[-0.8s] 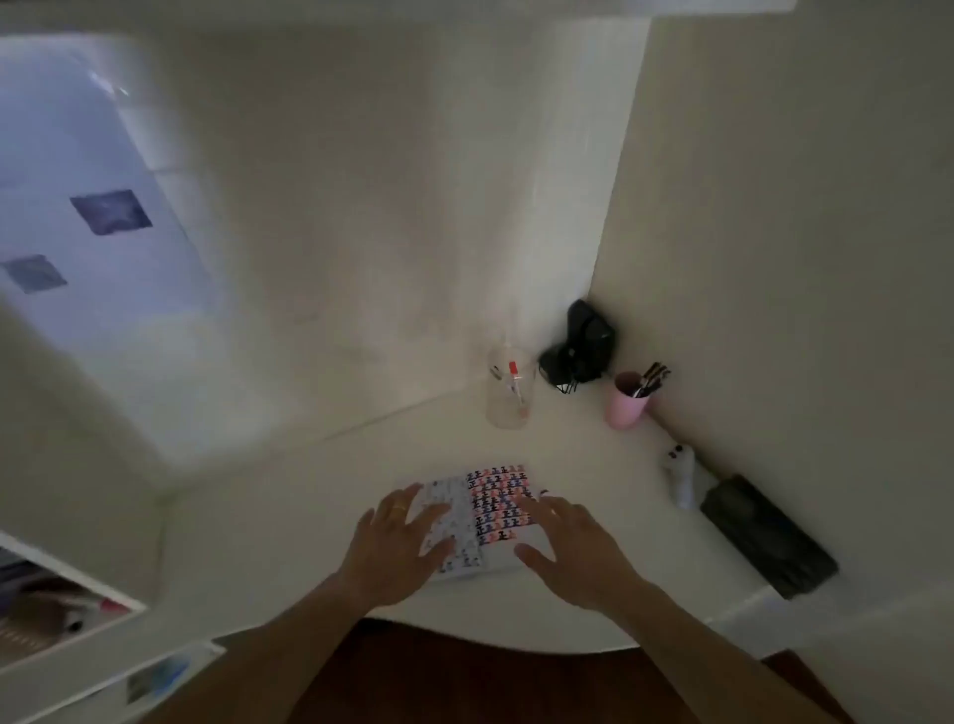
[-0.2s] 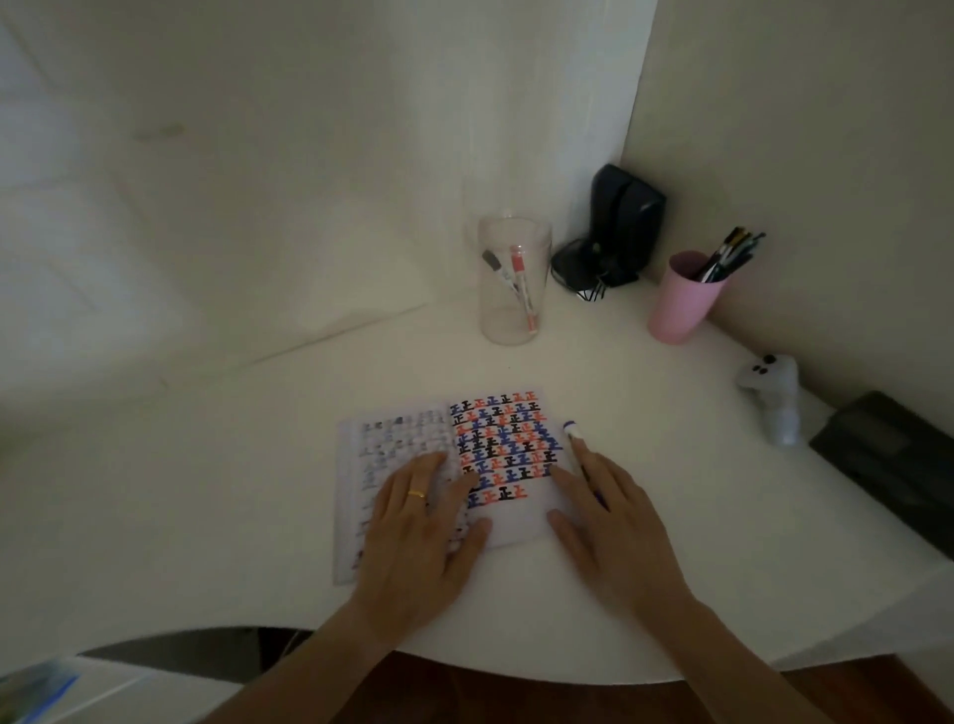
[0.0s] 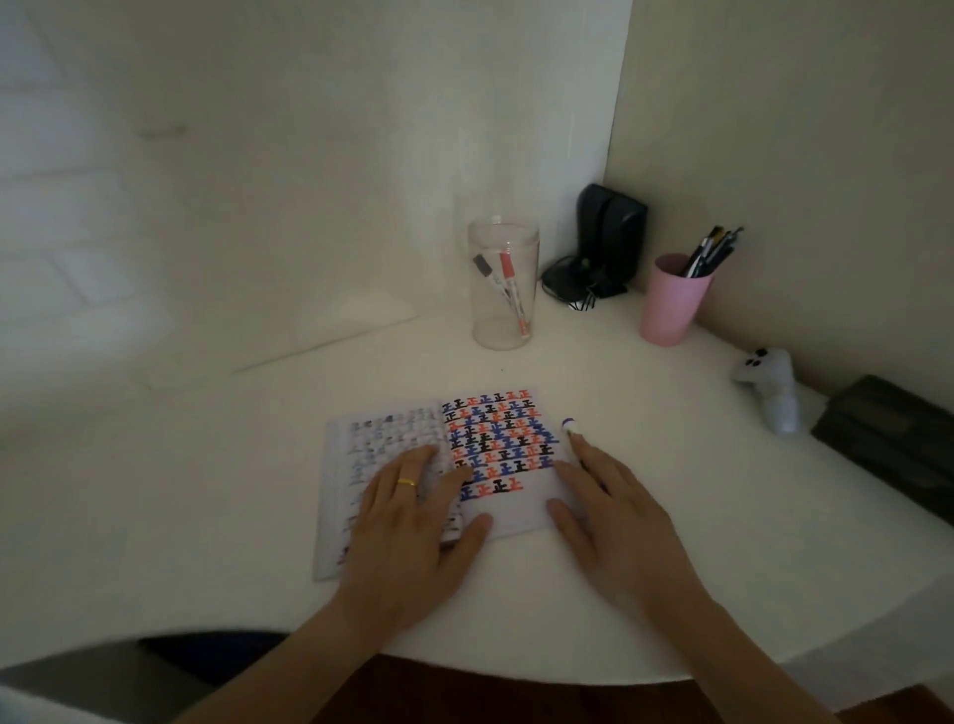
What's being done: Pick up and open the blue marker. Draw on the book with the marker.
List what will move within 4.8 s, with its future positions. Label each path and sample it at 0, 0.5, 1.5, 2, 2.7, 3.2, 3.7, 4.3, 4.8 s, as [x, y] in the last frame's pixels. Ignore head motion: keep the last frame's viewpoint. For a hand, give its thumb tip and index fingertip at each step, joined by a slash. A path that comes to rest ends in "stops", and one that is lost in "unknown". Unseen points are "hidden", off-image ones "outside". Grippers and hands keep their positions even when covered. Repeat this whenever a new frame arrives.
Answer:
blue marker with white barrel: [574, 439] [585, 450] [532, 379] [539, 388] [538, 388] [589, 378] [593, 414] [596, 437] [602, 438]
blue marker cap: hidden hidden [507, 433] [477, 417] [486, 422] [435, 376] [463, 448] stops
left hand: [482, 515]/[462, 472] [479, 540]/[460, 482] [462, 394]/[459, 417] [488, 421]/[481, 435] [480, 397]/[466, 444] [439, 381]/[433, 414] [483, 460]/[483, 438] stops
right hand: [554, 502]/[560, 467] [600, 513]/[582, 503] [500, 380]/[509, 398] [499, 389]/[495, 415] [503, 383]/[493, 408] [556, 374]/[542, 396] [537, 440]/[536, 442] [543, 455]/[541, 459] [548, 458]/[546, 464]

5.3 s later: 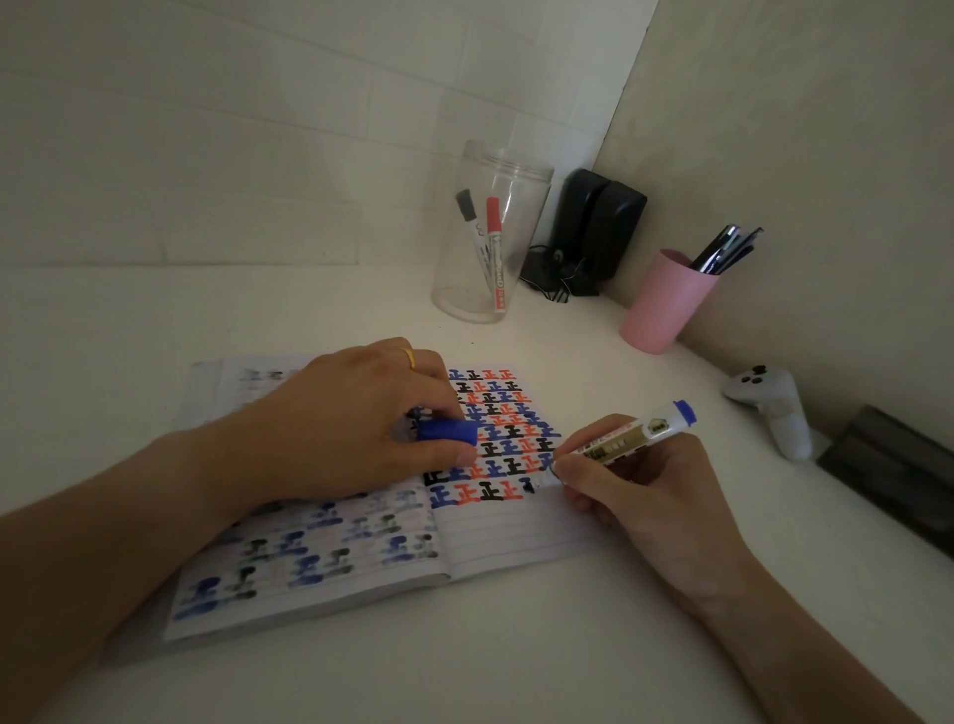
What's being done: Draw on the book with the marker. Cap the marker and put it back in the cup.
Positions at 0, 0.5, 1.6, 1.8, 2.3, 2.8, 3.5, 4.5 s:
blue marker with white barrel: [617, 443] [630, 435] [556, 335] [546, 343] [517, 349] [511, 357] [510, 368] [535, 86]
blue marker cap: [446, 431] [446, 431] [417, 331] [419, 331] [435, 317] [435, 329] [439, 332] [572, 28]
left hand: [482, 454]/[468, 429] [479, 454]/[470, 424] [412, 334]/[443, 308] [415, 334]/[449, 309] [419, 328]/[428, 294] [417, 331]/[425, 316] [429, 340]/[436, 318] [370, 299]/[361, 294]
right hand: [558, 459]/[558, 465] [572, 460]/[573, 471] [556, 335]/[547, 327] [540, 342]/[534, 332] [519, 353]/[505, 333] [516, 367]/[506, 347] [508, 376]/[501, 355] [553, 62]/[595, 9]

